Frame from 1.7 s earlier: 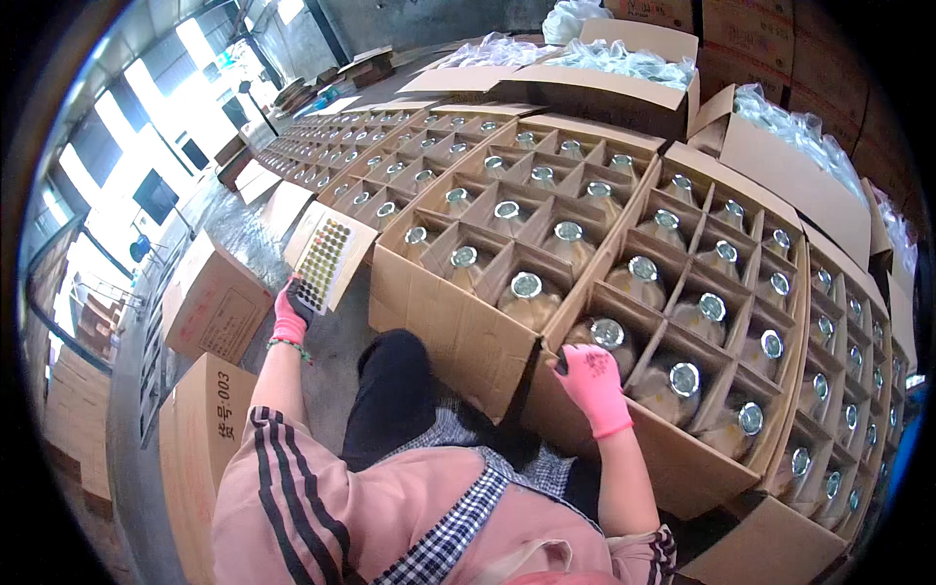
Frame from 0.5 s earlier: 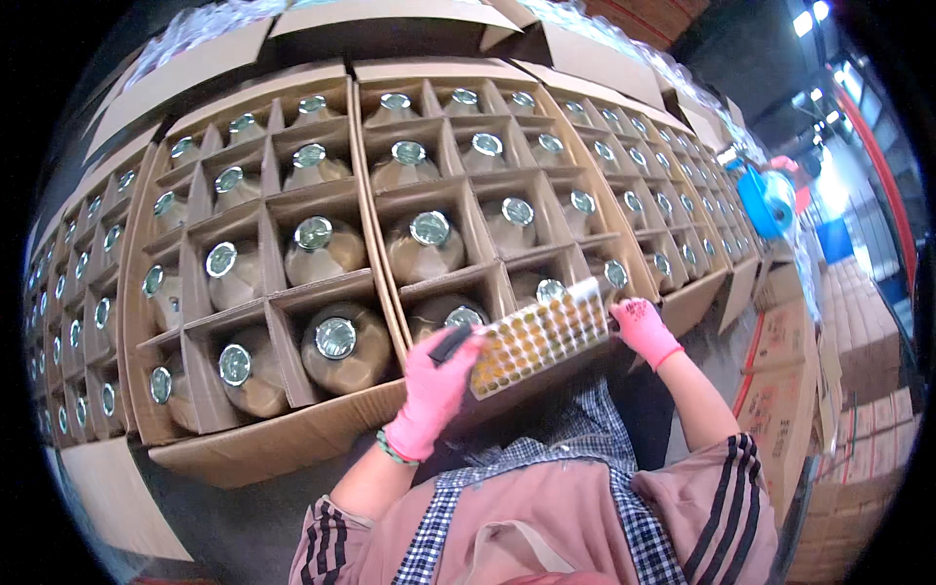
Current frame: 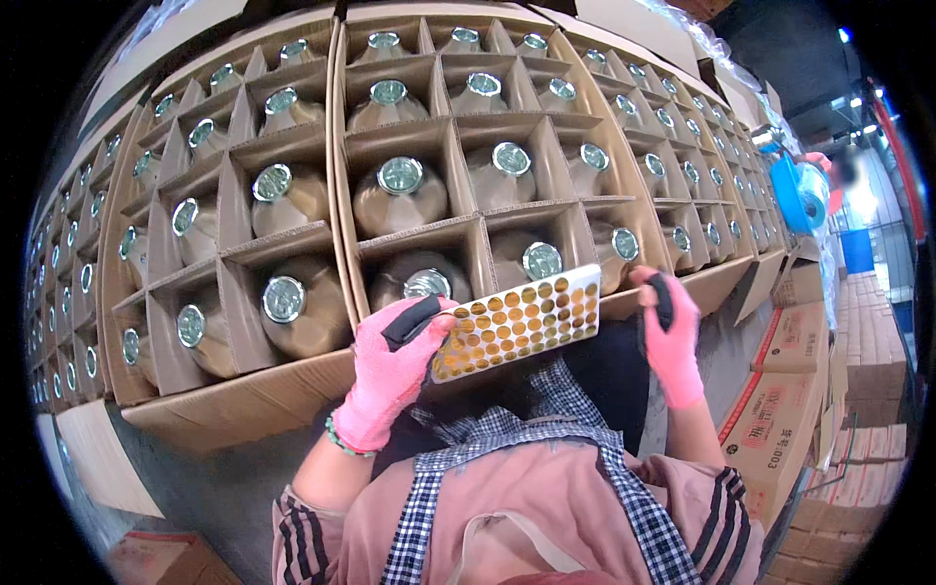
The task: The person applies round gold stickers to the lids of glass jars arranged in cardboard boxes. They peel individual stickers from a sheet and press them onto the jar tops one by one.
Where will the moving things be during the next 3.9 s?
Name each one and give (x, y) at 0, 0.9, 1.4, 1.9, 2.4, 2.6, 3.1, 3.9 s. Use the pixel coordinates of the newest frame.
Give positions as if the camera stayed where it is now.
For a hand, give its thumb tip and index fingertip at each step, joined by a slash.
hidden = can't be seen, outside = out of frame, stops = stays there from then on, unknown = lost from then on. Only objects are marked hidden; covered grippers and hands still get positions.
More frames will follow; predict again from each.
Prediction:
sheet of round gold stickers: (515, 325) (576, 352) (574, 348) (576, 370) (574, 366) (567, 349) stops
left hand: (447, 321)/(446, 307) (501, 350)/(506, 328) (497, 345)/(502, 322) (518, 362)/(534, 343) (511, 357)/(528, 333) (512, 354)/(526, 329) (509, 353)/(518, 329) (502, 339)/(507, 318)
right hand: (633, 299)/(639, 272) (631, 334)/(635, 320) (634, 330)/(642, 318) (618, 268)/(620, 259) (635, 260)/(639, 241) (612, 358)/(620, 321) (620, 335)/(631, 320) (624, 333)/(632, 321)

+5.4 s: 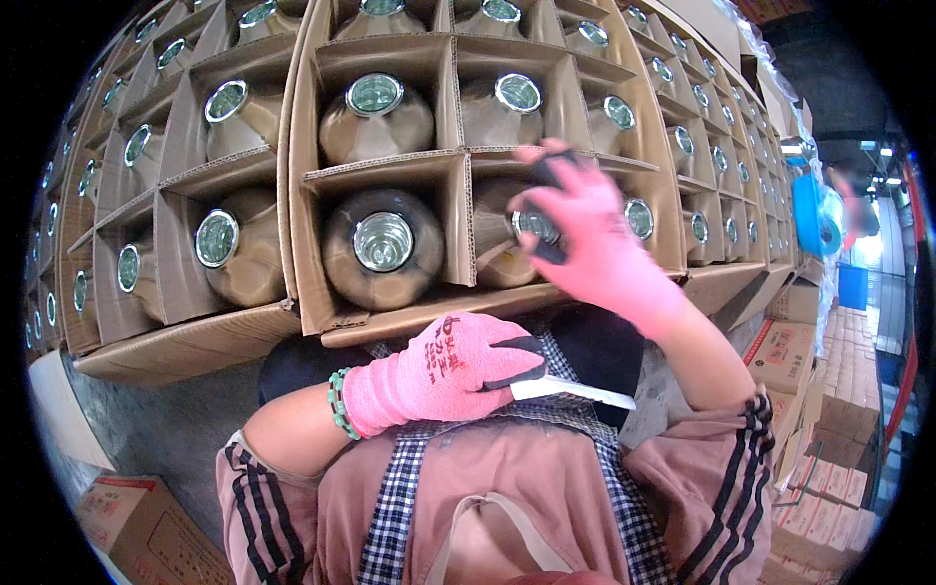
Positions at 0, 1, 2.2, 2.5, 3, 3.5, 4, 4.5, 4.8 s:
sheet of round gold stickers: (573, 393) (561, 344) (570, 390) (561, 325) (555, 326) (550, 329) (552, 326) (554, 321) (571, 349)
left hand: (503, 383)/(535, 359) (505, 325)/(503, 304) (528, 393)/(550, 366) (503, 329)/(508, 299) (496, 320)/(503, 291) (496, 316)/(500, 289) (493, 310)/(496, 288) (492, 305)/(497, 285) (495, 335)/(512, 317)
right hand: (542, 242)/(537, 213) (640, 347)/(645, 333) (391, 267)/(362, 231) (596, 321)/(610, 255) (621, 310)/(630, 283) (628, 311)/(633, 295) (624, 315)/(619, 288) (637, 314)/(638, 292) (634, 136)/(639, 122)

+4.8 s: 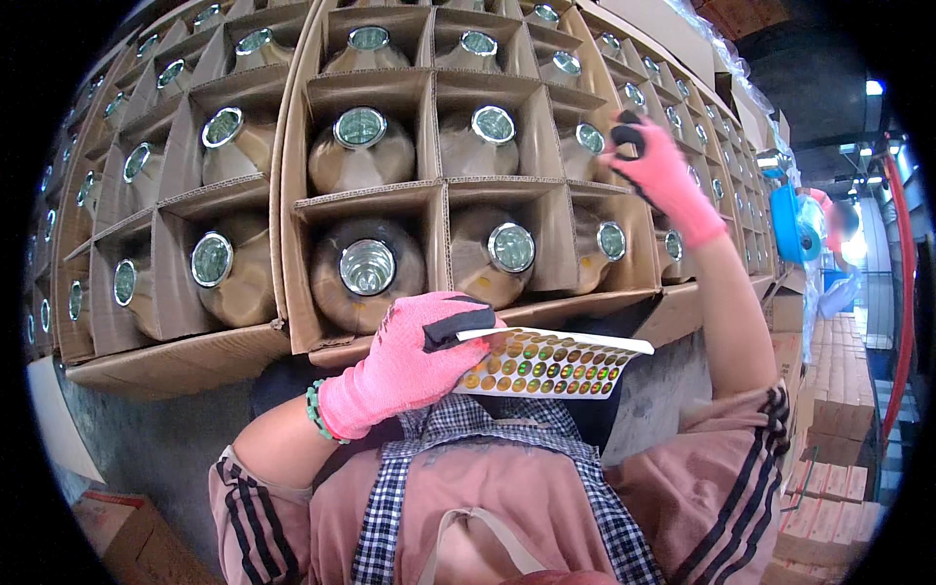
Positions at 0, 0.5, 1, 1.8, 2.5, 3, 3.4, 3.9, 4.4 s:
sheet of round gold stickers: (547, 363) (542, 357) (523, 342) (516, 339) (517, 336) (514, 333) (541, 344) (535, 360) (513, 318)
left hand: (474, 351)/(489, 333) (478, 335)/(483, 313) (477, 331)/(480, 310) (473, 326)/(471, 305) (478, 331)/(475, 306) (471, 321)/(471, 300) (477, 329)/(480, 307) (479, 343)/(492, 327) (473, 312)/(475, 288)
right hand: (606, 159)/(610, 145) (580, 150)/(569, 134) (570, 330)/(585, 302) (569, 322)/(583, 302) (571, 326)/(588, 303) (591, 333)/(584, 308) (589, 251)/(592, 230) (473, 153)/(462, 133) (547, 284)/(569, 239)

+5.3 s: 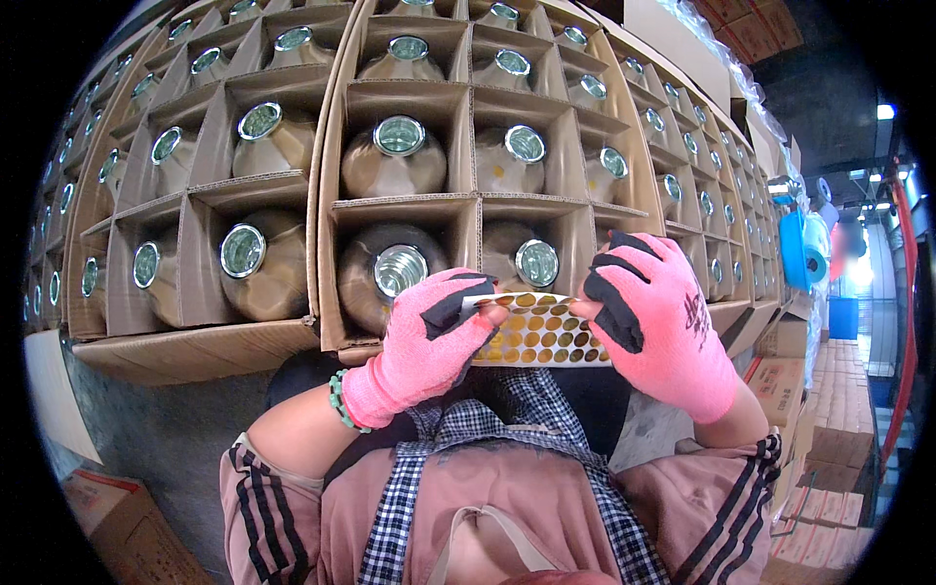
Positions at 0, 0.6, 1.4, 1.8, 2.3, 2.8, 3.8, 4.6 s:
sheet of round gold stickers: (535, 331) (529, 323) (549, 359) (557, 306) (525, 309) (517, 312) (505, 313) (504, 313)
left hand: (496, 318)/(494, 298) (491, 309)/(489, 292) (523, 338)/(522, 323) (494, 297)/(497, 281) (489, 305)/(494, 282) (487, 301)/(486, 285) (492, 308)/(488, 292) (489, 298)/(483, 284)
right hand: (587, 313)/(597, 290) (593, 317)/(587, 301) (384, 175)/(371, 154) (472, 200)/(487, 144) (564, 289)/(578, 268) (545, 292)/(566, 272) (552, 311)/(547, 280) (565, 322)/(551, 284)

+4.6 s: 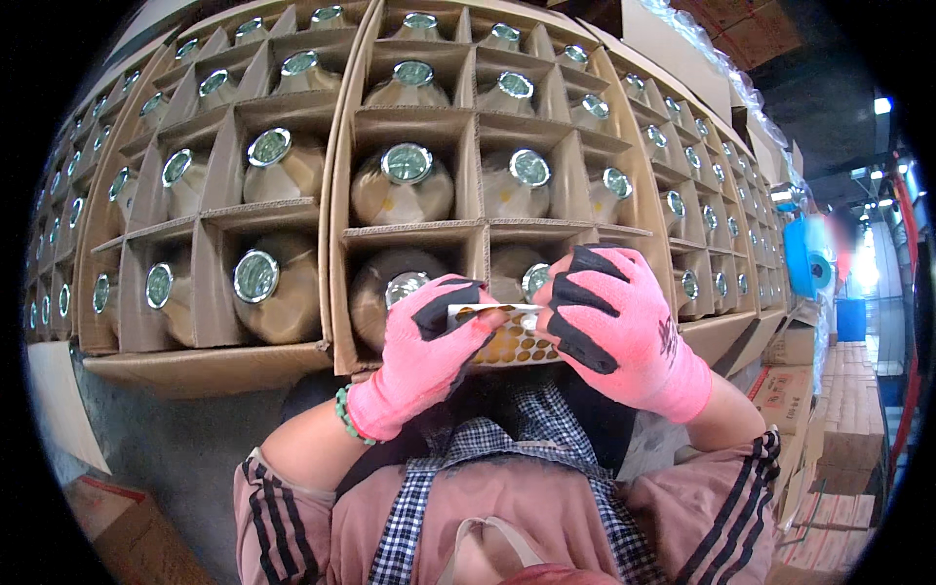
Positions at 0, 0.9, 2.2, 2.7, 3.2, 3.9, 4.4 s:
sheet of round gold stickers: (512, 335) (557, 333) (520, 325) (519, 326) (517, 335) (545, 328) (542, 329)
left hand: (497, 321)/(491, 307) (500, 331)/(498, 319) (509, 329)/(506, 304) (497, 319)/(505, 295) (501, 323)/(498, 295) (506, 294)/(508, 288) (509, 293)/(508, 288)
right hand: (570, 342)/(555, 307) (583, 113)/(571, 100) (543, 321)/(554, 303) (545, 311)/(549, 288) (537, 321)/(529, 294) (506, 100)/(509, 84) (499, 90)/(485, 79)

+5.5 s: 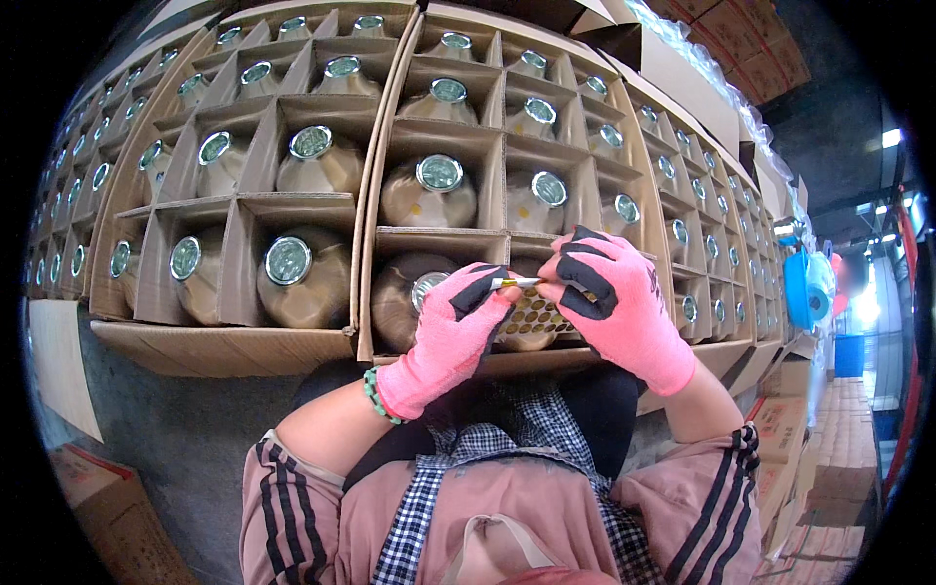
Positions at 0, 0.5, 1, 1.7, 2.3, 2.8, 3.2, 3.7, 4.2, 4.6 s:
sheet of round gold stickers: (532, 307) (563, 328) (560, 324) (542, 299) (528, 321) (520, 322) (523, 326) (522, 327) (557, 328) (469, 172)
left hand: (513, 296)/(513, 280) (543, 318)/(535, 301) (549, 311)/(542, 298) (508, 291)/(507, 281) (515, 315)/(517, 299) (507, 318)/(508, 299) (509, 326)/(514, 305) (507, 326)/(513, 305) (514, 301)/(512, 291) (422, 105)/(427, 110)
right hand: (556, 293)/(557, 269) (471, 128)/(475, 112) (443, 112)/(436, 99) (557, 274)/(576, 225) (541, 319)/(561, 302) (537, 317)/(548, 296) (539, 324)/(551, 306) (545, 328)/(553, 314) (624, 310)/(640, 297) (683, 167)/(689, 165)

